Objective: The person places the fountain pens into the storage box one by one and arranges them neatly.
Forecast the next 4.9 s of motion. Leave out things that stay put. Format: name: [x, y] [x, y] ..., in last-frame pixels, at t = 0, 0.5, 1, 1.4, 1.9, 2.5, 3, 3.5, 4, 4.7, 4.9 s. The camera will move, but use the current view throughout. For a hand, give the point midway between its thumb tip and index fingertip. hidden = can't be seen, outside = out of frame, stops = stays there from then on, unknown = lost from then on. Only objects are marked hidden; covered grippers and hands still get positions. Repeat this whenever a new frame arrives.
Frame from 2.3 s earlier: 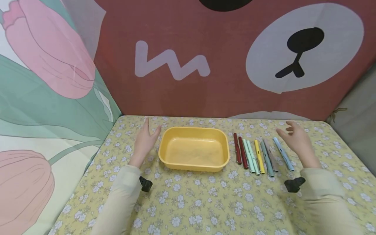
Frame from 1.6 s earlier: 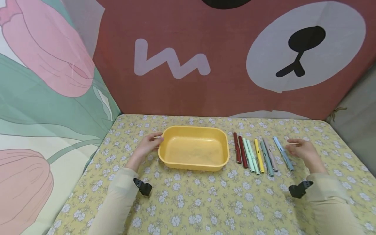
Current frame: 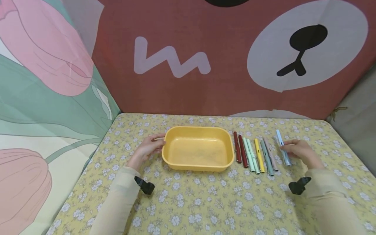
light blue fountain pen: [283, 148] [268, 135] [243, 132] [220, 134] [199, 139] [185, 146] [180, 148] stops
right hand: [283, 145] [271, 131] [245, 129] [222, 132] [200, 138] [186, 146] [180, 149] [178, 150] [178, 151] [181, 149] [183, 146]

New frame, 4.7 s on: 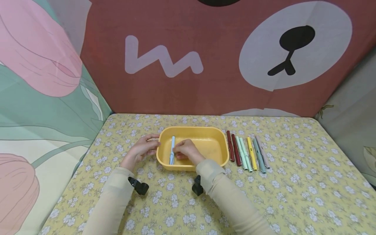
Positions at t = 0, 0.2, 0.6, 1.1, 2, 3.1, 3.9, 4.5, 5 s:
right hand: [174, 149] [177, 146] [187, 138] [215, 128] [258, 131] [267, 143] [265, 146] stops

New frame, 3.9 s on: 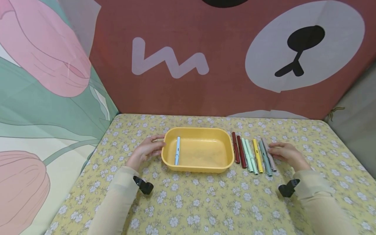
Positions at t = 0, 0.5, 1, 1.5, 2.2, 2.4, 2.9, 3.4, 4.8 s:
pale pink fountain pen: [269, 154] [269, 154] [270, 154] [267, 147] [263, 137] [257, 134] [239, 132] [223, 134] [187, 147]

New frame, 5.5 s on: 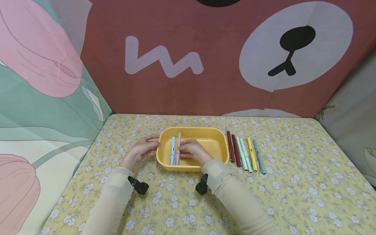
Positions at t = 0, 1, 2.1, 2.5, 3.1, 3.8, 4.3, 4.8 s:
right hand: [178, 147] [178, 149] [180, 144] [182, 139] [205, 125] [240, 124] [253, 133] [262, 140]

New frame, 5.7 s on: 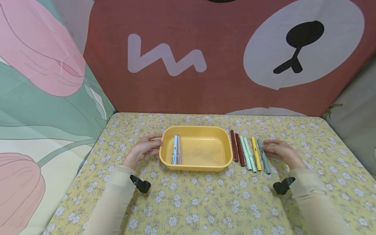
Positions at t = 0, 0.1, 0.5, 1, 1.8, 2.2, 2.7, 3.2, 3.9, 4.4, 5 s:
gray-green fountain pen: [264, 156] [264, 156] [264, 156] [264, 156] [266, 155] [267, 155] [265, 147] [259, 138] [239, 131] [227, 131] [206, 135]
right hand: [264, 144] [264, 144] [263, 146] [263, 147] [265, 146] [266, 145] [268, 136] [263, 127] [244, 121] [231, 121] [210, 125]

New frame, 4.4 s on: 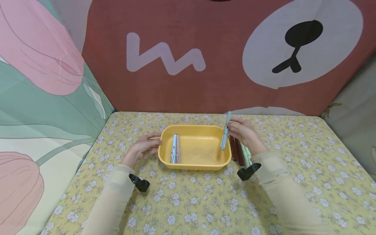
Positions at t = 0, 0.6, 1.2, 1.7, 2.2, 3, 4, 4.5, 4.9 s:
gray-green fountain pen: [226, 131] [204, 134] [192, 143] [186, 145] [184, 146] [183, 147] stops
right hand: [230, 120] [209, 124] [196, 132] [189, 136] [186, 138] [184, 143] stops

